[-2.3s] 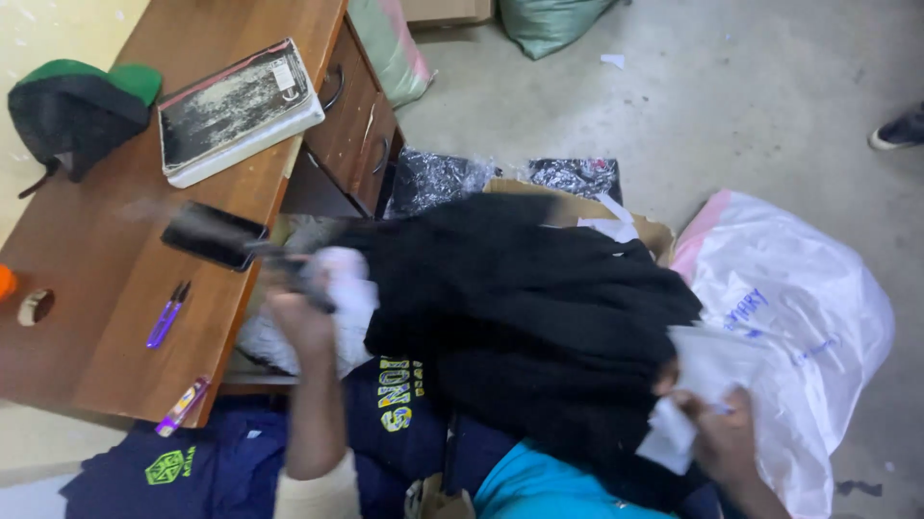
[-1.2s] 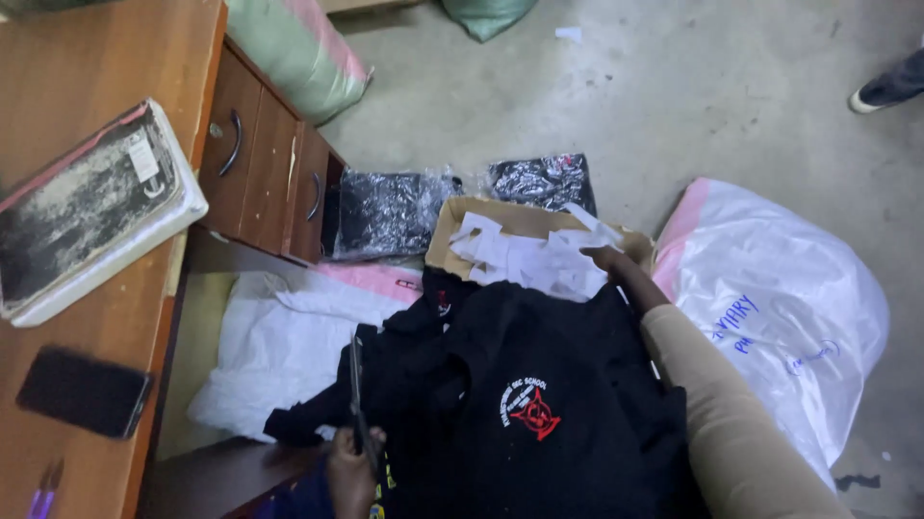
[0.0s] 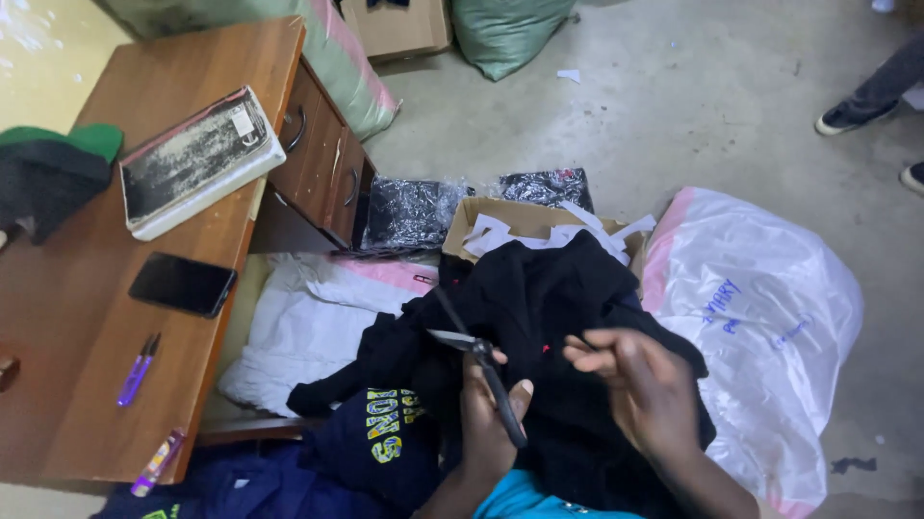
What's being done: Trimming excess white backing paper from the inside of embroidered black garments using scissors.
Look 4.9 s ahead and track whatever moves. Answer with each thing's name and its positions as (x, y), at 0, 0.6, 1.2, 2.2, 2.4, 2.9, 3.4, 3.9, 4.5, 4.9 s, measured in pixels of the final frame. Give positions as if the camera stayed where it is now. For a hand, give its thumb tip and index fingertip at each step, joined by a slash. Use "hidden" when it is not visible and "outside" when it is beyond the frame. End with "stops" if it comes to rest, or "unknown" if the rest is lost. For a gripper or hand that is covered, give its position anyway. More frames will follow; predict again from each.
large black-handled scissors: (481, 353) (498, 361) (479, 305) (434, 313) (416, 308) (473, 307) (470, 389) (433, 353) (455, 363) (514, 491)
black embroidered sweater: (570, 339) (582, 338) (581, 324) (599, 365) (596, 359) (594, 355) (595, 345) (600, 345) (568, 345) (521, 354)
white backing paper piece: hidden hidden (550, 395) (541, 358) (530, 353) (557, 338) (544, 332) (544, 323) (557, 351) (568, 335)
left hand: (528, 393)/(514, 362) (553, 410)/(546, 363) (510, 333)/(490, 313) (491, 370)/(476, 363) (477, 360)/(460, 346) (518, 376)/(520, 351) (520, 463)/(532, 418) (499, 405)/(493, 371) (492, 435)/(497, 423) outside
right hand: (609, 345)/(576, 341) (555, 371)/(547, 365) (596, 343)/(592, 350) (605, 346)/(589, 331) (620, 369)/(620, 327) (536, 424)/(551, 363) (511, 421)/(543, 401) (549, 414)/(537, 367) (552, 393)/(568, 396) (577, 345)/(569, 353)

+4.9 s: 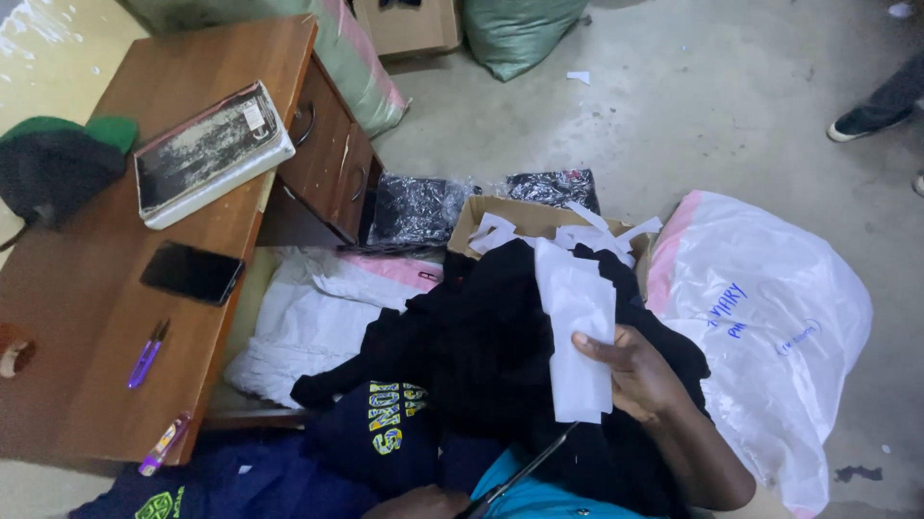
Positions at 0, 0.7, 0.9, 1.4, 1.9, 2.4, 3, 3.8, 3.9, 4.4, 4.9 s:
large black-handled scissors: (513, 480) (518, 432) (527, 412) (528, 397) (496, 407) (494, 428) (513, 435) (527, 426) (525, 425) (513, 399) (508, 343)
black embroidered sweater: (527, 346) (524, 335) (522, 336) (521, 328) (535, 327) (541, 314) (526, 320) (533, 320) (533, 319) (537, 327) (537, 330)
white backing paper piece: (577, 329) (591, 333) (593, 341) (603, 363) (600, 394) (640, 396) (621, 410) (609, 427) (609, 423) (646, 374) (617, 364)
left hand: (487, 516)/(476, 512) (506, 501)/(492, 501) (521, 479)/(506, 472) (505, 452)/(492, 449) (438, 418)/(434, 401) (446, 473)/(449, 460) (463, 479)/(466, 459) (479, 475)/(473, 470) (478, 472)/(472, 467) (497, 455)/(489, 435) (553, 388)/(548, 374)
right hand: (586, 340)/(577, 347) (572, 368)/(564, 343) (571, 379)/(572, 351) (590, 373)/(593, 355) (611, 371)/(606, 350) (646, 384)/(649, 358) (608, 430)/(612, 374) (602, 459)/(627, 397) (602, 452)/(622, 400) (658, 377)/(652, 328) (662, 363)/(645, 346)

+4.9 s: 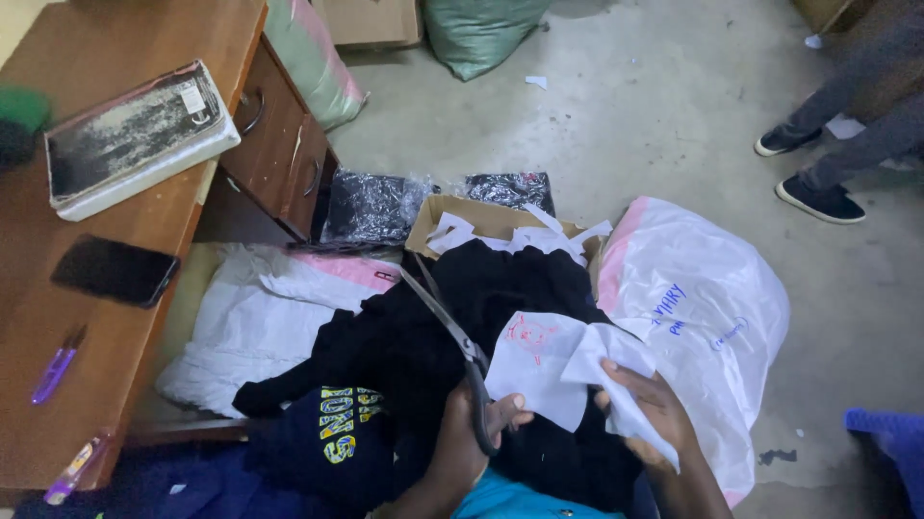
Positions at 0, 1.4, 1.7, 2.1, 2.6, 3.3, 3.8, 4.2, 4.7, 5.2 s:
large black-handled scissors: (469, 353) (439, 352) (441, 350) (444, 357) (466, 348) (478, 369) (462, 360) (488, 412) (489, 437) (490, 418)
black embroidered sweater: (498, 339) (509, 353) (512, 361) (510, 363) (506, 357) (493, 346) (495, 335) (484, 337) (485, 339) (460, 346)
white backing paper piece: (577, 372) (516, 369) (504, 362) (503, 360) (520, 356) (525, 355) (526, 378) (545, 310) (540, 321) (517, 329)
left hand: (514, 399)/(510, 384) (485, 399)/(501, 379) (495, 410)/(508, 380) (499, 407)/(512, 388) (506, 415)/(528, 382) (510, 433)/(523, 435) (494, 436)/(508, 424) (484, 480)/(479, 464) (478, 499)/(471, 480) (484, 493)/(465, 467)
right hand: (619, 370)/(603, 353) (595, 376)/(576, 355) (584, 381)/(557, 365) (553, 388)/(551, 384) (558, 376)/(545, 357) (582, 363)/(556, 344) (545, 392)/(562, 379) (567, 295)/(550, 301) (552, 313)/(532, 301) (529, 347)/(513, 327)

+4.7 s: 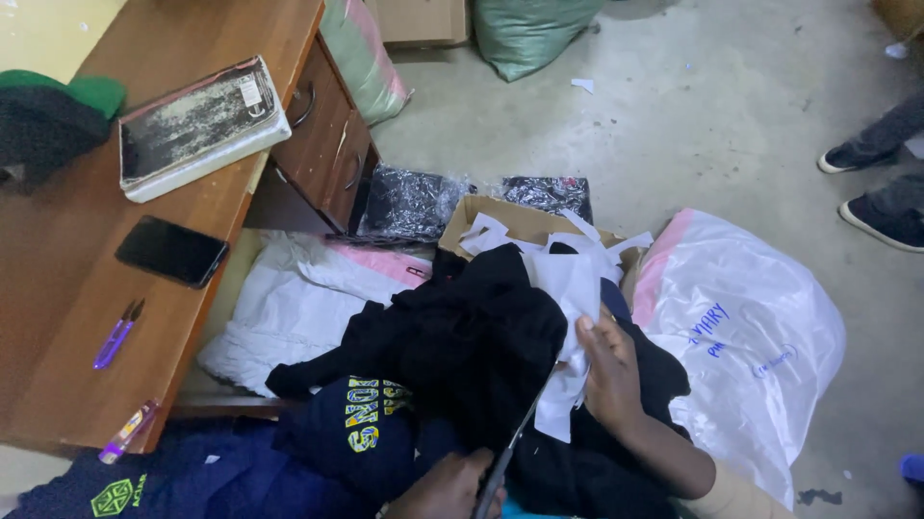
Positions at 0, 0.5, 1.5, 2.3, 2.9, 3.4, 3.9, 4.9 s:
large black-handled scissors: (511, 444) (513, 426) (472, 411) (420, 484) (427, 472) (435, 461) (420, 367) (373, 273)
black embroidered sweater: (513, 346) (498, 349) (488, 344) (501, 345) (481, 344) (501, 346) (520, 342) (394, 296)
white backing paper piece: (569, 332) (546, 338) (524, 368) (524, 401) (490, 422) (472, 433) (480, 439) (652, 362)
left hand: (497, 506)/(491, 486) (503, 500)/(485, 472) (437, 470)/(427, 451) outside outside outside (441, 437)/(415, 406) (356, 300)/(350, 282)
right hand: (582, 325)/(562, 311) (558, 357)/(541, 336) (540, 384)/(534, 356) (518, 395)/(517, 410) (473, 453)/(480, 463) (463, 471)/(448, 455) (494, 459)/(476, 432) (659, 303)/(656, 318)

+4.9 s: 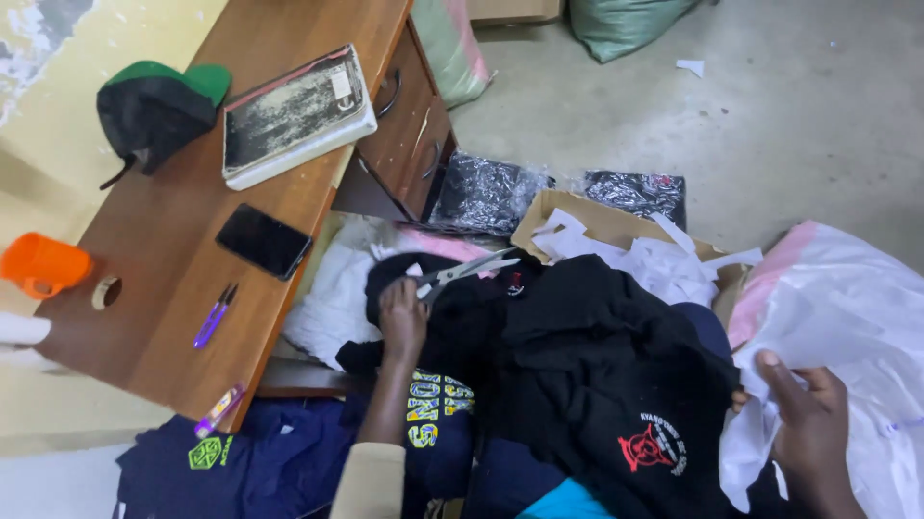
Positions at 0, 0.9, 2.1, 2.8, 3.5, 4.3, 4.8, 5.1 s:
large black-handled scissors: (437, 280) (488, 308) (564, 315) (606, 382) (592, 371) (531, 303) (538, 314) (667, 408)
black embroidered sweater: (455, 296) (450, 266) stops
black embroidered sweater: (614, 382) (614, 382) (633, 371) (627, 353) (627, 359) (638, 365) (621, 370) (612, 362)
white backing paper piece: (751, 428) (651, 263) hidden hidden hidden hidden hidden hidden
white backing paper piece: hidden hidden hidden (631, 463) (635, 465) (623, 393) (647, 419) (673, 466)
left hand: (419, 306)/(414, 288) (504, 346)/(497, 343) (588, 382)/(574, 353) (626, 399)/(615, 347) (620, 410)/(610, 383) (579, 361)/(582, 330) (605, 389)/(593, 361) (666, 486)/(661, 445)
right hand: (768, 361)/(760, 375) (672, 254)/(659, 266) (671, 454)/(649, 442) (668, 401)/(652, 408) (656, 431)/(639, 408) (705, 398)/(698, 386) (789, 445)/(769, 429) (681, 436)/(653, 447)

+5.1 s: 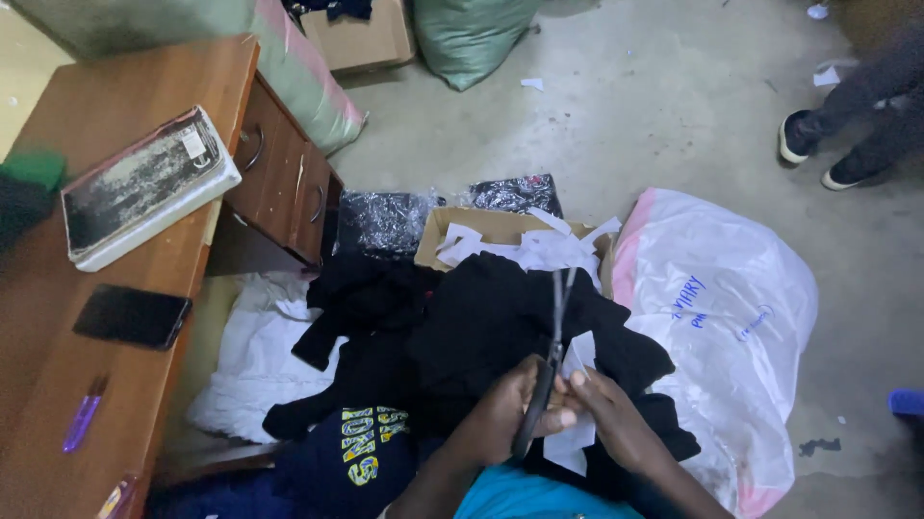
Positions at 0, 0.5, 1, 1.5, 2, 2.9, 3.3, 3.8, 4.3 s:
large black-handled scissors: (554, 353) (497, 490) (476, 468) (488, 471) (490, 465) (504, 435) (498, 371) (507, 279) (469, 311)
black embroidered sweater: (527, 339) (521, 333) (505, 333) (509, 331) (505, 334) (495, 333) (524, 331) (521, 337) (525, 342)
white backing paper piece: (575, 404) (621, 377) (590, 390) (580, 410) (571, 427) (586, 395) (596, 377) (557, 362) (543, 379)
left hand: (566, 420)/(558, 387) (455, 500)/(455, 497) (436, 505)/(434, 503) outside/(438, 514) (444, 518)/(447, 502) (480, 475)/(474, 463) (546, 424)/(525, 397) (520, 343)/(514, 328) (490, 362)/(463, 349)
right hand: (577, 376)/(561, 396) (633, 385)/(616, 383) (599, 395)/(586, 403) (577, 436)/(578, 407) (564, 466)/(562, 425) (642, 376)/(611, 367) (661, 344)/(679, 346) (604, 417)/(580, 377) (577, 414)/(595, 405)

